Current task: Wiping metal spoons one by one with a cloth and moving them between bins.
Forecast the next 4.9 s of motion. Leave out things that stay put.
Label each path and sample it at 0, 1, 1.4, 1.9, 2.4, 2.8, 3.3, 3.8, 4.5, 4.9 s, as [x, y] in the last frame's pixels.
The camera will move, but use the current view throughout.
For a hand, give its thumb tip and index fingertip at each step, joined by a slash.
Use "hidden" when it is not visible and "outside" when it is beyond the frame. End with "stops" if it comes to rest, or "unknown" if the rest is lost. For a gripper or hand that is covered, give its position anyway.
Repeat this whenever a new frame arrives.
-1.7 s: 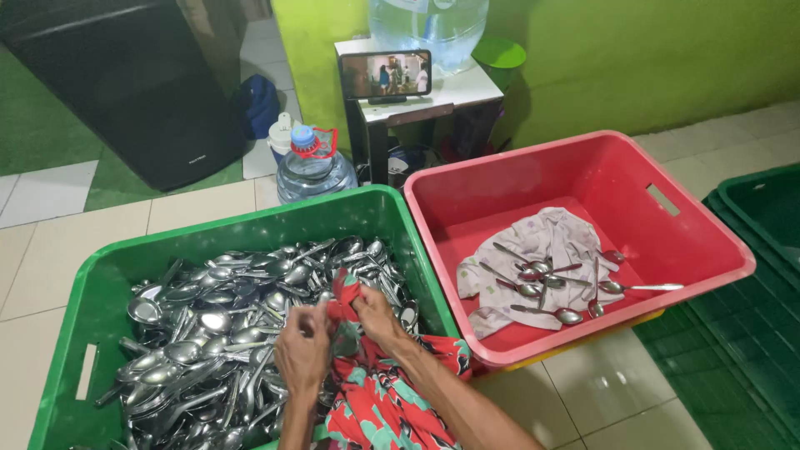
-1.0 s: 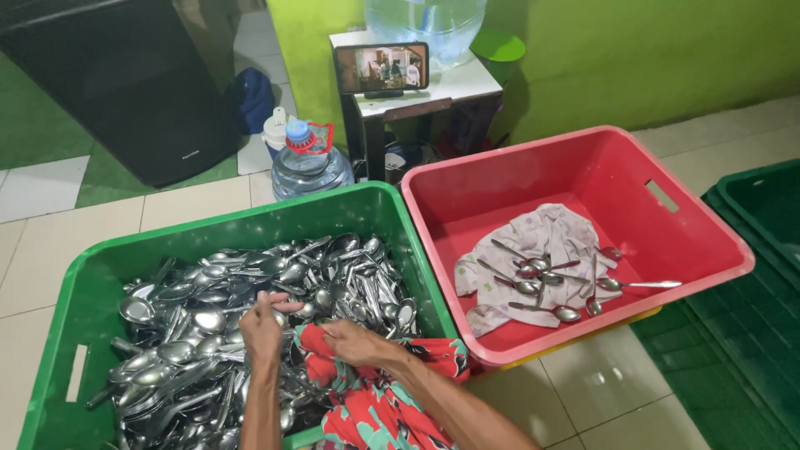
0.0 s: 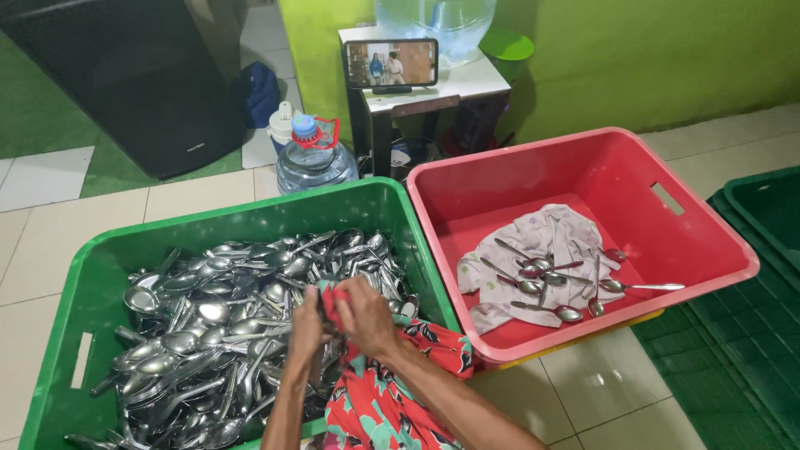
red floral cloth: [381, 387] [383, 377] [382, 380] [384, 391] [383, 381] [386, 383] [386, 379] [386, 372] stops
metal spoon: [322, 302] [328, 298] [319, 296] [291, 316] [330, 298] [334, 339] [355, 332] [360, 295] [361, 299] [363, 305]
left hand: [316, 283]/[336, 303] [320, 290]/[319, 292] [311, 285]/[319, 284] [257, 296]/[272, 294] [261, 288]/[267, 279] [344, 304]/[332, 283] [334, 300]/[342, 312] [344, 306]/[355, 328] [347, 311]/[355, 331] [351, 317]/[352, 339]
right hand: [341, 297]/[337, 294] [348, 289]/[334, 277] [325, 306]/[333, 323] [328, 334]/[338, 341] [346, 309]/[350, 321] [346, 300]/[337, 299] [363, 282]/[364, 291] [386, 272]/[381, 278] [380, 269]/[376, 272] [374, 271]/[372, 278]

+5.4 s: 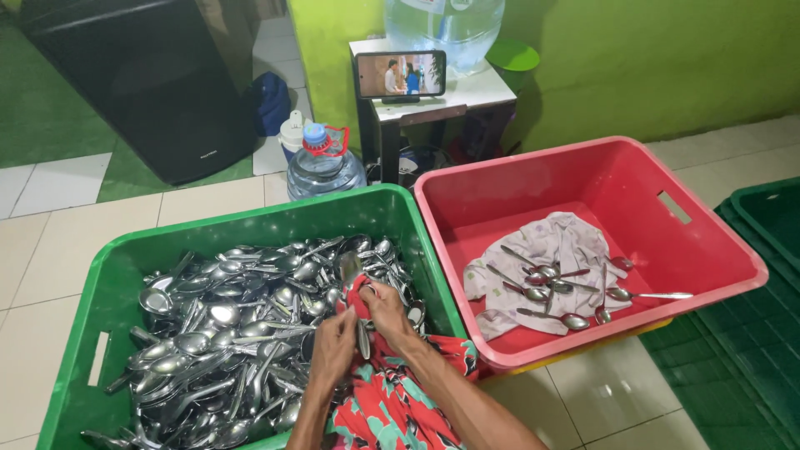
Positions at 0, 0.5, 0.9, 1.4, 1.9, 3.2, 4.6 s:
metal spoon: [356, 304] [313, 290] [286, 322] [325, 293] [330, 297] [357, 302] [346, 291]
left hand: [354, 311]/[362, 338] [292, 278]/[319, 287] [248, 281]/[281, 277] [309, 284]/[323, 271] [314, 285]/[322, 281] [347, 313]/[352, 307] [337, 296]/[333, 312]
right hand: [360, 294]/[353, 300] [337, 323]/[344, 340] [342, 316]/[343, 329] [328, 329]/[327, 327] [339, 312]/[343, 311] [377, 273]/[375, 267] [362, 289]/[355, 293]

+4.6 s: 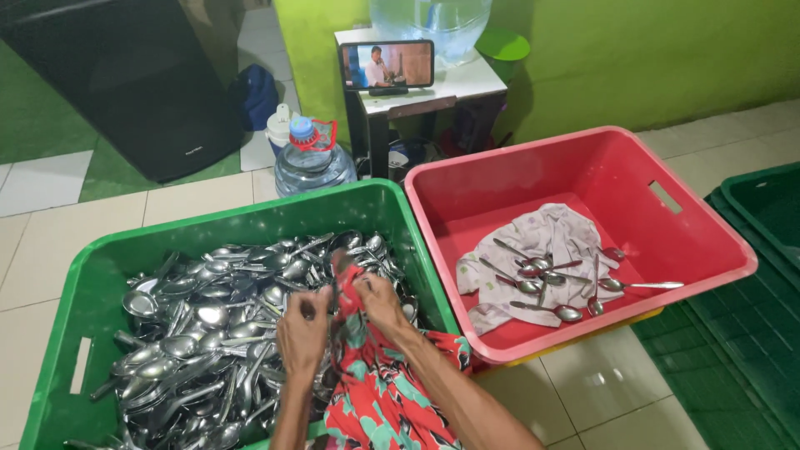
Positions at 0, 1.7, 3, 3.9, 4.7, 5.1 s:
red floral cloth: [381, 379] [390, 395] [386, 379] [382, 382] [384, 385] [386, 388]
metal spoon: hidden hidden [291, 299] [349, 348] [350, 318] [348, 314]
left hand: [328, 296]/[324, 312] [470, 420]/[482, 422] [300, 299]/[299, 297] [347, 347]/[351, 350] [351, 331]/[337, 310] [337, 294]/[339, 296]
right hand: [353, 288]/[346, 292] [384, 279]/[378, 285] [376, 280]/[372, 278] [375, 281]/[383, 282] [366, 288]/[371, 279] [361, 292]/[358, 285]

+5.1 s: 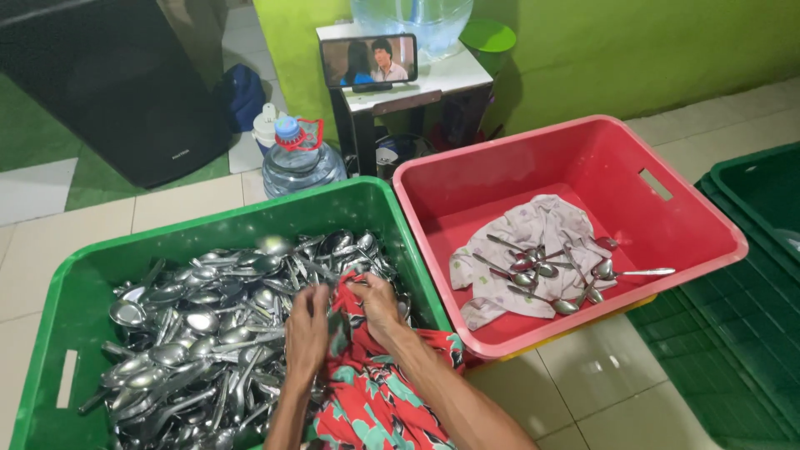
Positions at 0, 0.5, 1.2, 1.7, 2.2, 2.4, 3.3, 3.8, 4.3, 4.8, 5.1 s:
metal spoon: [335, 309] [330, 288] [340, 307] [320, 298] [329, 308] [329, 308] [350, 305] [351, 309] [322, 294] [294, 296] [300, 280]
left hand: [322, 289]/[325, 291] [314, 293]/[332, 286] [320, 327]/[335, 348] [306, 323]/[315, 329] [322, 326]/[326, 328] [324, 328]/[330, 327] [347, 319]/[362, 324] [337, 328]/[321, 311] [316, 302]/[315, 293] [274, 267]/[289, 267] [302, 286]/[316, 297]
right hand: [348, 286]/[344, 279] [344, 281]/[334, 271] [358, 264]/[359, 282] [353, 268]/[356, 260] [339, 288]/[341, 286] [344, 280]/[344, 277] [366, 261]/[366, 292] [350, 275]/[356, 294] [337, 282]/[340, 302] [315, 313]/[331, 331] [319, 303]/[330, 324]

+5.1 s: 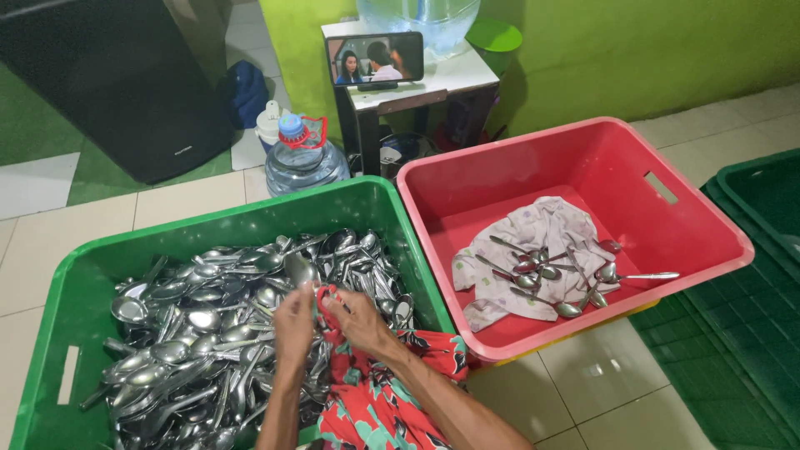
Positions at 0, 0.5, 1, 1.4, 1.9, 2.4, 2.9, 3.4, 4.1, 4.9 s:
metal spoon: [304, 281] [270, 283] [292, 284] [329, 306] [334, 311] [319, 318] [314, 317] [320, 309] [332, 309] [330, 312]
left hand: [305, 288]/[319, 299] [265, 282]/[289, 286] [290, 301]/[306, 291] [321, 317]/[331, 323] [329, 328]/[340, 328] [322, 335]/[324, 327] [318, 339]/[324, 339] [315, 335]/[325, 332] [327, 333]/[335, 324] [324, 341]/[334, 332]
right hand: [322, 305]/[333, 327] [314, 328]/[331, 342] [346, 288]/[335, 294] [335, 297]/[331, 282] [347, 289]/[345, 281] [325, 305]/[323, 300] [325, 301]/[321, 293] [362, 273]/[360, 285] [346, 282]/[340, 280] [360, 273]/[365, 279]

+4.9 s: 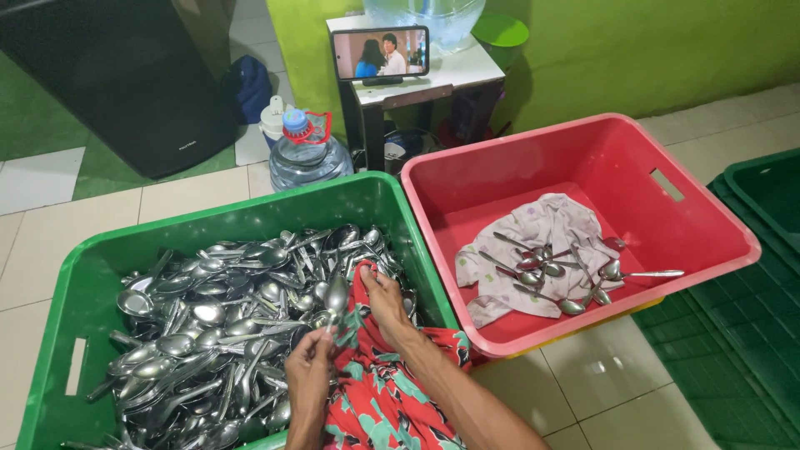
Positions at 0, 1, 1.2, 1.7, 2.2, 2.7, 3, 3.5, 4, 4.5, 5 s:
metal spoon: [334, 309] [336, 319] [340, 319] [341, 318] [341, 324] [340, 324] [346, 316] [352, 321] [351, 318] [352, 316] [347, 300]
left hand: [328, 338]/[337, 329] [334, 329]/[348, 341] [340, 331]/[352, 333] [339, 333]/[351, 331] [349, 333]/[356, 333] [352, 336]/[352, 346] [344, 329]/[361, 351] [342, 327]/[358, 351] [343, 332]/[356, 357] [345, 330]/[359, 355] [342, 325]/[357, 349]
right hand: [363, 270]/[368, 277] [335, 298]/[332, 290] [340, 295]/[339, 289] [345, 285]/[343, 294] [347, 284]/[343, 288] [344, 285]/[342, 293] [349, 279]/[355, 292] [335, 296]/[338, 286] [348, 277]/[351, 292] [356, 272]/[358, 297] [363, 268]/[361, 295]

